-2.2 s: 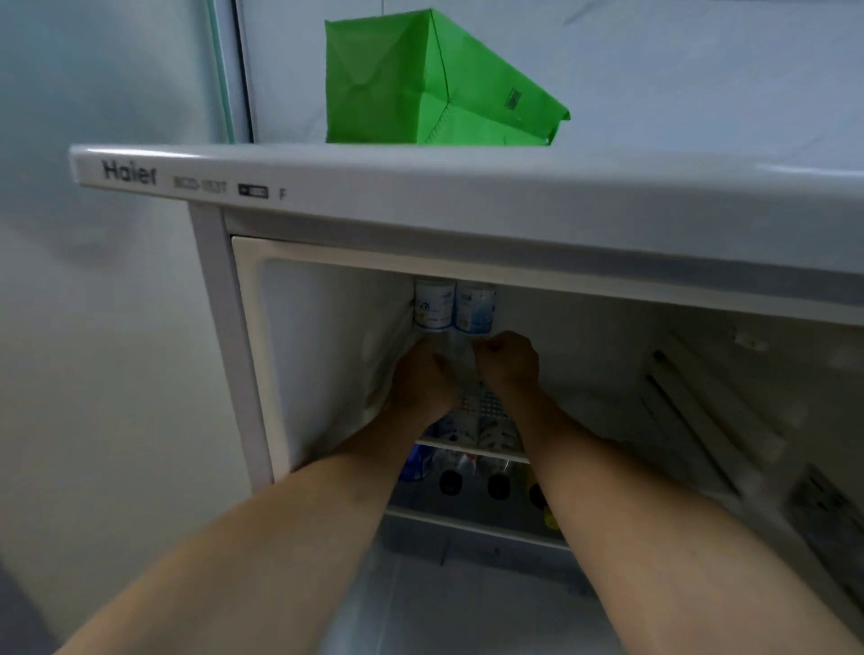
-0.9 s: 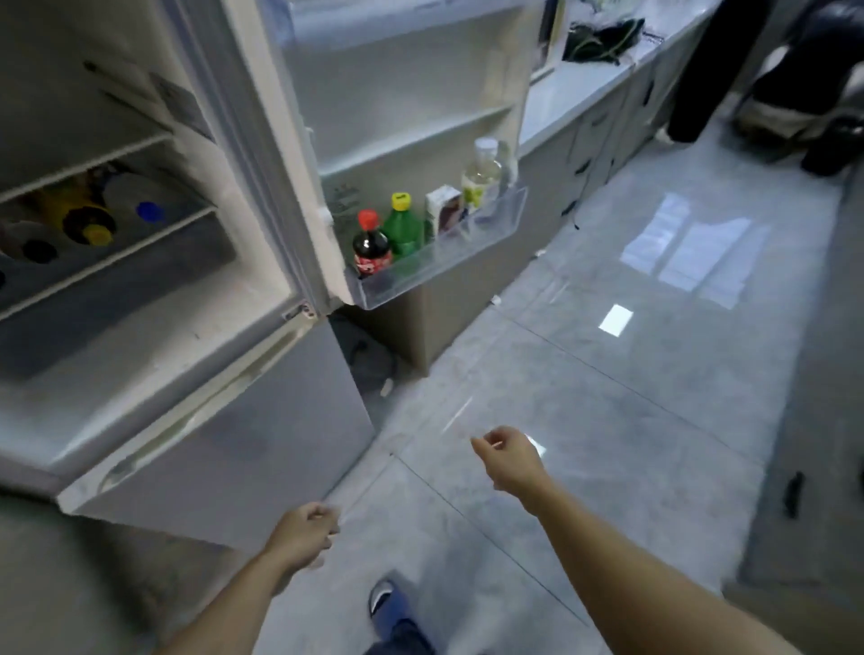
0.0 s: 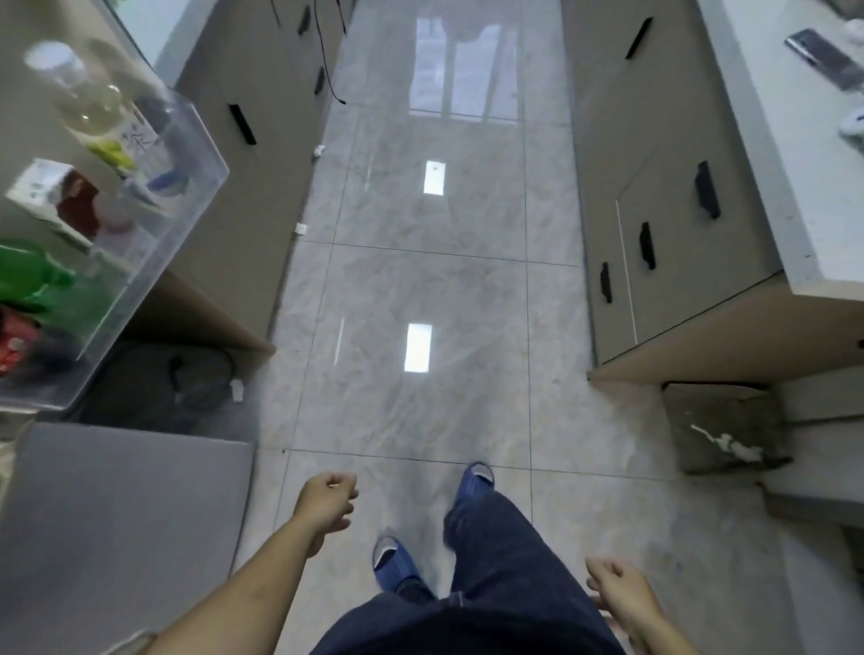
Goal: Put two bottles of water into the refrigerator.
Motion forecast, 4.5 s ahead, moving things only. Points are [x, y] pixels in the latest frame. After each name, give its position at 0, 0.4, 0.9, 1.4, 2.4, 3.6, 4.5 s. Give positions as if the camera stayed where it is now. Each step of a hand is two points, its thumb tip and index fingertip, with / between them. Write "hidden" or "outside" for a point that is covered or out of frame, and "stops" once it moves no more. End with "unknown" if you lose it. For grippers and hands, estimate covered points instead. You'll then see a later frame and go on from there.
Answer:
water bottle with blue lemon label: hidden hidden hidden outside outside [65, 79] [376, 207]
water bottle with pale lemon label: hidden hidden hidden outside outside [67, 39] [307, 180]
left hand: [351, 478]/[354, 488] [374, 369]/[377, 377] [350, 322]/[353, 331] [320, 174]/[327, 177] [217, 96]/[207, 96] outside/[31, 6] [377, 147]/[348, 174]
right hand: [586, 566]/[588, 584] [594, 415]/[592, 428] [527, 212]/[528, 226] [486, 144]/[493, 154] [226, 29]/[225, 31] outside [279, 109]/[290, 137]

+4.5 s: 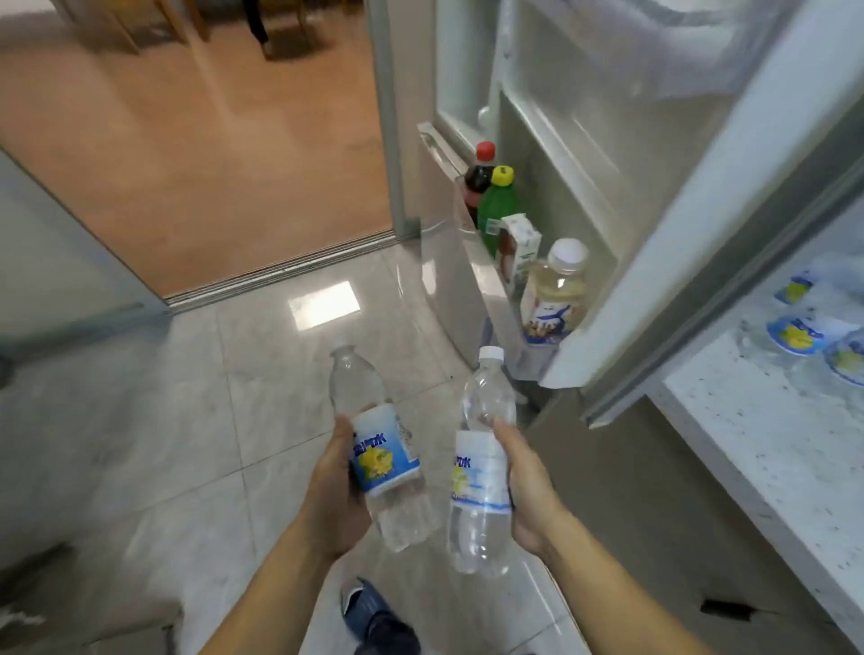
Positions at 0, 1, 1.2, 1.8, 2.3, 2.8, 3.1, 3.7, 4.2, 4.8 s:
water bottle with blue lemon label: [378, 448] [250, 184] [277, 143] [376, 35] outside outside outside outside outside outside
water bottle with pale lemon label: [483, 462] [324, 182] [348, 142] [426, 49] outside outside outside outside outside outside
left hand: [348, 417]/[394, 422] [252, 154]/[249, 161] [279, 115]/[277, 123] [375, 25]/[369, 0] outside outside outside outside outside outside
right hand: [486, 422]/[471, 421] [297, 155]/[304, 159] [322, 116]/[334, 123] [399, 15]/[424, 24] outside outside outside outside outside outside

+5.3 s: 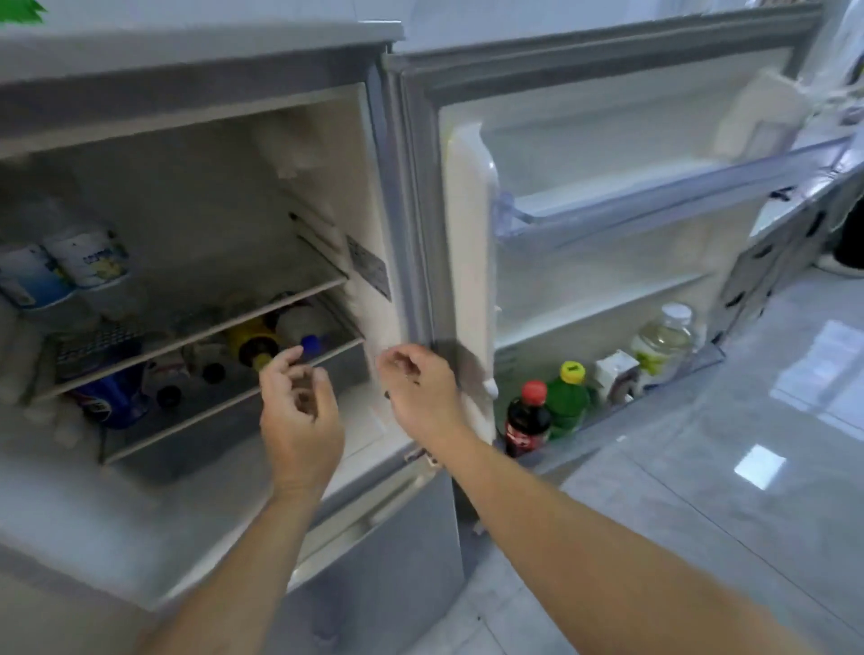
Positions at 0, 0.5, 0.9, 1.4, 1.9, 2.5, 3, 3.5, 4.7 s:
left hand: [318, 370]/[302, 349] [529, 517]/[531, 504] outside [642, 624]/[640, 636] [701, 568]/[699, 579] [746, 433]/[752, 438] [758, 410]/[753, 416] [732, 396]/[737, 399] [581, 210]/[569, 207]
right hand: [377, 360]/[378, 368] [721, 546]/[711, 558] outside outside outside outside outside [789, 340]/[793, 343] [582, 207]/[576, 204]

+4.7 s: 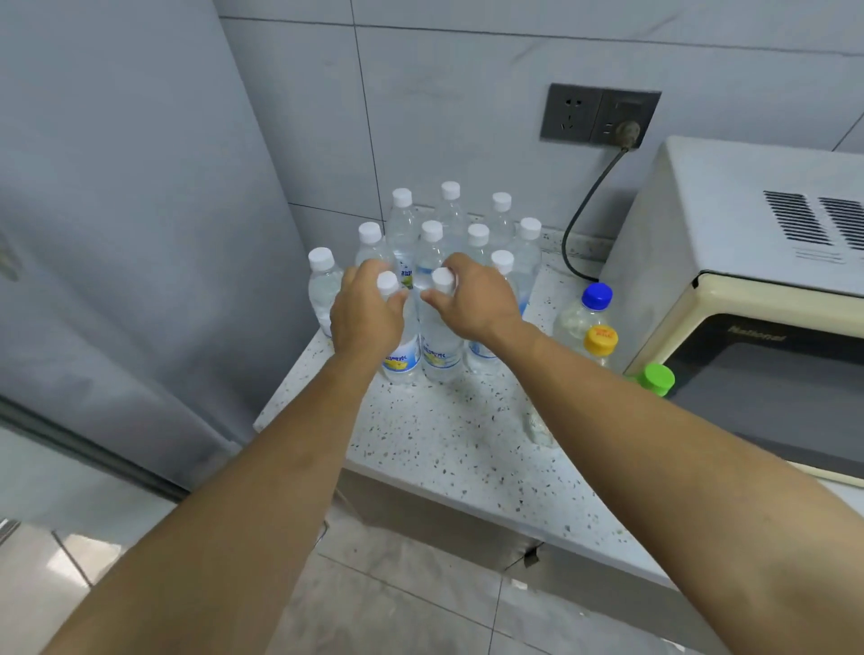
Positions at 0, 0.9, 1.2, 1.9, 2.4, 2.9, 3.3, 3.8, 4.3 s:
water bottle with blue lemon label: [398, 331] [409, 376] [418, 405] [373, 526] outside outside outside outside outside
water bottle with pale lemon label: [440, 327] [489, 384] [501, 421] [493, 500] [384, 651] outside outside outside outside
left hand: [402, 289]/[389, 272] [437, 376]/[406, 342] [444, 448]/[409, 407] [372, 557]/[387, 537] outside outside outside outside outside
right hand: [425, 288]/[446, 279] [470, 405]/[503, 356] [456, 467]/[503, 420] [484, 545]/[478, 520] outside outside outside outside outside

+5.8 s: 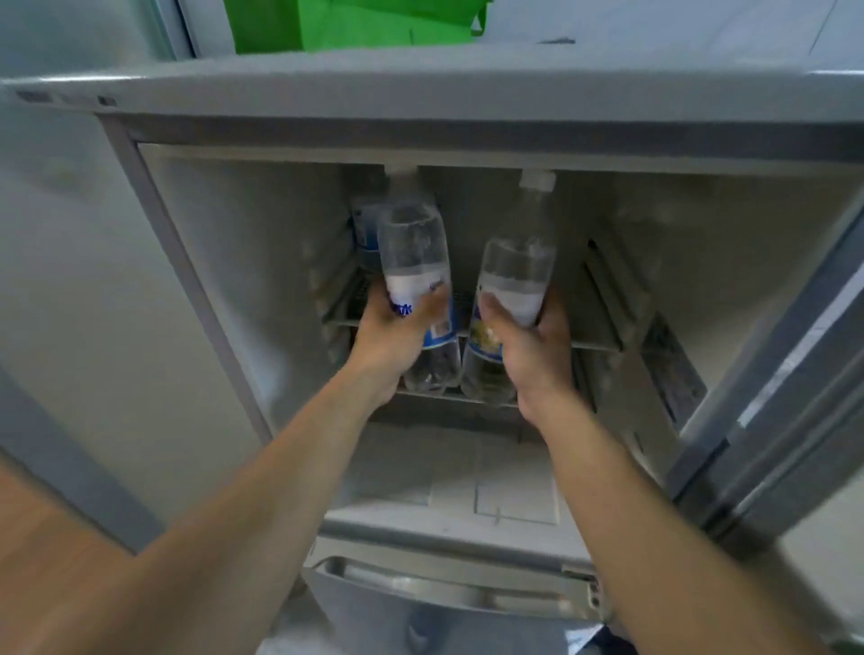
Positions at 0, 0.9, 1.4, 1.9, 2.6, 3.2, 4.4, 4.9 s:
water bottle with blue lemon label: [417, 281] [461, 231] [461, 222] [458, 215] [460, 220] hidden hidden hidden
water bottle with pale lemon label: [510, 290] [506, 231] [499, 226] [494, 216] [500, 220] hidden hidden hidden
left hand: [444, 288]/[418, 272] [485, 239]/[452, 204] [470, 234]/[445, 212] [465, 247]/[448, 223] [475, 285]/[476, 270] outside outside outside
right hand: [481, 297]/[509, 280] [482, 230]/[517, 217] [490, 241]/[507, 235] [491, 248]/[491, 250] [529, 329]/[525, 311] outside unknown

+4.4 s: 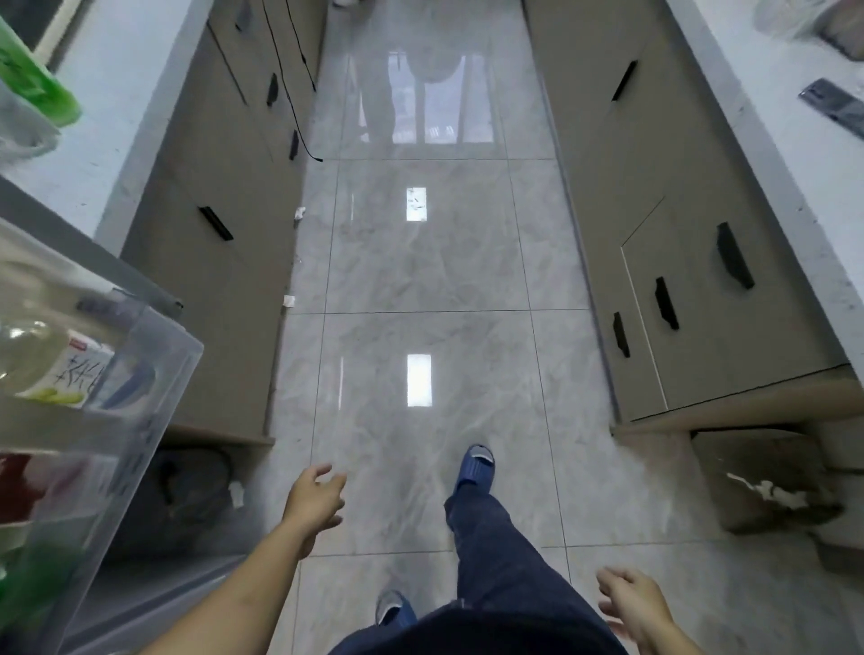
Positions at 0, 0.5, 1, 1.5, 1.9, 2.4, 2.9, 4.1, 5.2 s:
clear white-capped water bottle: hidden hidden hidden outside outside outside outside outside [354, 238]
clear white-capped water bottle: hidden hidden hidden outside outside outside outside outside [283, 199]
left hand: [341, 474]/[332, 467] [349, 397]/[344, 403] [331, 296]/[332, 305] [295, 247]/[297, 254] [298, 256]/[301, 267] [101, 209]/[86, 213] outside outside [346, 212]/[338, 239]
right hand: [598, 580]/[597, 586] [549, 310]/[550, 312] [473, 204]/[474, 210] [427, 163]/[433, 167] [321, 138]/[323, 142] [92, 122]/[92, 131] outside outside [268, 188]/[294, 233]

